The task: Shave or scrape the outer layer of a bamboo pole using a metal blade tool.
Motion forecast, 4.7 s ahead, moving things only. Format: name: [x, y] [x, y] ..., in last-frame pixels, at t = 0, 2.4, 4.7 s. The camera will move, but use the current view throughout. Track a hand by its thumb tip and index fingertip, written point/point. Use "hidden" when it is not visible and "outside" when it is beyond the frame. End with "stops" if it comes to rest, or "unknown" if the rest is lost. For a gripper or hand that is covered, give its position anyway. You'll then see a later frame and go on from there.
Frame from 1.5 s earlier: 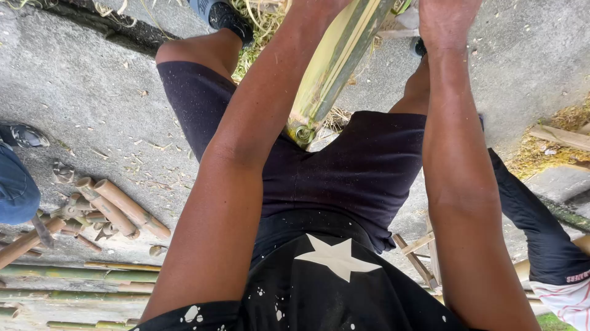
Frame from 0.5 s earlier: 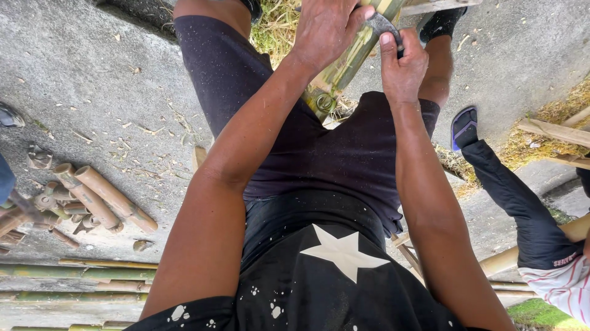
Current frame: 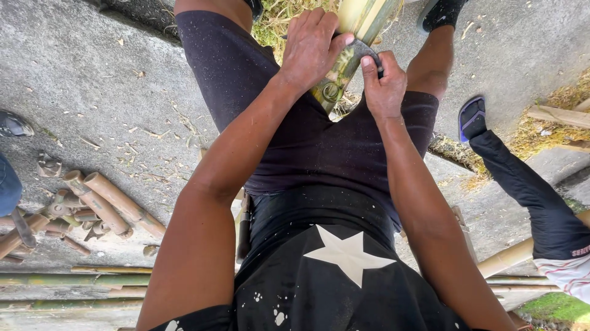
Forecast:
curved metal knife with wooden handle: [367, 52] outside outside
left hand: [352, 38]/[334, 31] outside outside
right hand: [364, 56]/[375, 67] outside/[417, 3] outside

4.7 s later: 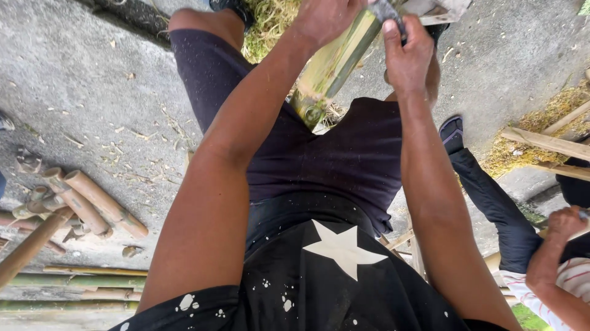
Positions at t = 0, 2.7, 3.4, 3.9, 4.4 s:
curved metal knife with wooden handle: [390, 16] [381, 32] [393, 26] outside outside
left hand: [360, 3]/[352, 3] [362, 11]/[351, 9] [379, 9]/[360, 4] unknown
right hand: [386, 20]/[392, 37] [379, 40]/[388, 58] [395, 34]/[402, 40] outside outside

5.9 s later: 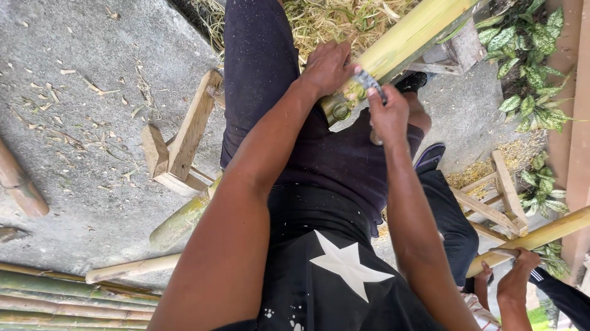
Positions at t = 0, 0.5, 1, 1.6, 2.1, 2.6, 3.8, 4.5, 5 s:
curved metal knife with wooden handle: [371, 84] [419, 32] [432, 13] [395, 52] outside outside [388, 69] [498, 17] outside
left hand: [362, 69]/[346, 64] [406, 20]/[389, 15] outside [381, 40]/[364, 41] outside outside [379, 58]/[363, 50] outside outside
right hand: [370, 88]/[372, 97] [418, 40]/[422, 49] [433, 16]/[438, 30] [393, 58]/[400, 68] [486, 2]/[485, 15] outside [386, 80]/[389, 88] [491, 24]/[486, 38] outside

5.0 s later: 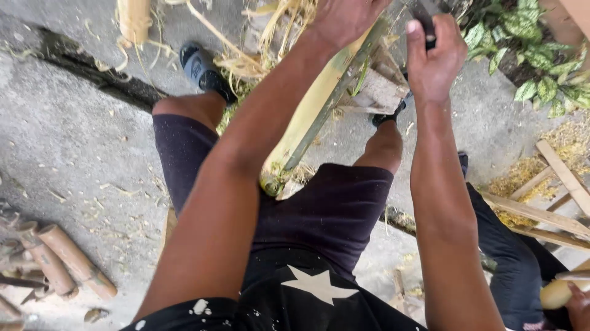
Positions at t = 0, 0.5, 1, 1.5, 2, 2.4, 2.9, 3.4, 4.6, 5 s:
curved metal knife with wooden handle: [424, 17] [365, 58] [394, 19] [378, 45] [378, 53] [387, 28] [392, 23] [402, 12] [404, 19] [404, 18]
left hand: [383, 3]/[369, 4] [335, 17]/[330, 37] outside/[358, 9] [346, 12]/[339, 34] [334, 20]/[330, 40] outside/[345, 9] outside/[343, 10] outside outside outside
right hand: [410, 27]/[416, 33] [374, 59]/[381, 60] [415, 28]/[414, 31] [398, 55]/[401, 53] [391, 51]/[427, 25] [437, 2]/[438, 9] [433, 3]/[434, 9] outside stops

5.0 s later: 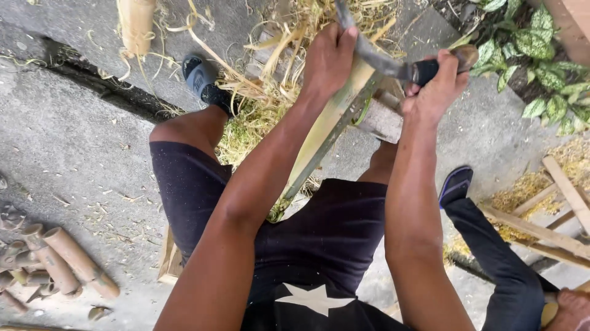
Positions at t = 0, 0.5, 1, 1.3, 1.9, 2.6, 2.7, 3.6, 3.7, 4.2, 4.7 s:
curved metal knife with wooden handle: [398, 70] [391, 72] [396, 72] [404, 55] [416, 41] [403, 60] [380, 86] [349, 95] [349, 94] [351, 87] [354, 71]
left hand: [350, 25]/[346, 43] [341, 34]/[341, 52] [348, 32]/[344, 55] [355, 17]/[357, 36] [364, 5]/[360, 29] [350, 31]/[353, 50] [337, 50]/[339, 69] [328, 103]/[314, 75] [330, 102]/[315, 75] [338, 103]/[318, 70] [351, 91]/[322, 55]
right hand: [447, 49]/[445, 52] [440, 50]/[439, 53] [451, 47]/[450, 49] [459, 31]/[460, 33] [469, 30]/[468, 32] [456, 43]/[476, 41] [424, 56]/[463, 39] [340, 103]/[374, 107] [340, 103]/[375, 105] [341, 96]/[379, 95] [349, 83]/[383, 80]

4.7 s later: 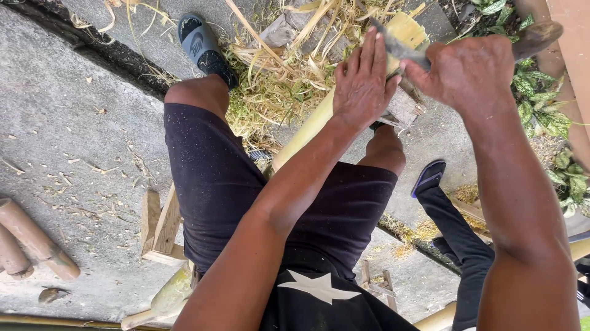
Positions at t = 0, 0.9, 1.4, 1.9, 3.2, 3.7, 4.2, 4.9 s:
curved metal knife with wooden handle: [412, 57] [411, 45] [410, 48] [417, 20] [418, 43] [391, 92] [331, 160] [414, 93]
left hand: [397, 79]/[375, 36] [400, 76]/[362, 40] [399, 77]/[361, 41] [397, 73]/[376, 24] [379, 66]/[370, 50] unknown
right hand: [406, 69]/[441, 70] [407, 50]/[439, 62] [405, 52]/[436, 64] [406, 32]/[438, 44] [422, 50]/[415, 60] [392, 101]/[395, 111] [334, 165]/[341, 170] [413, 96]/[415, 109]

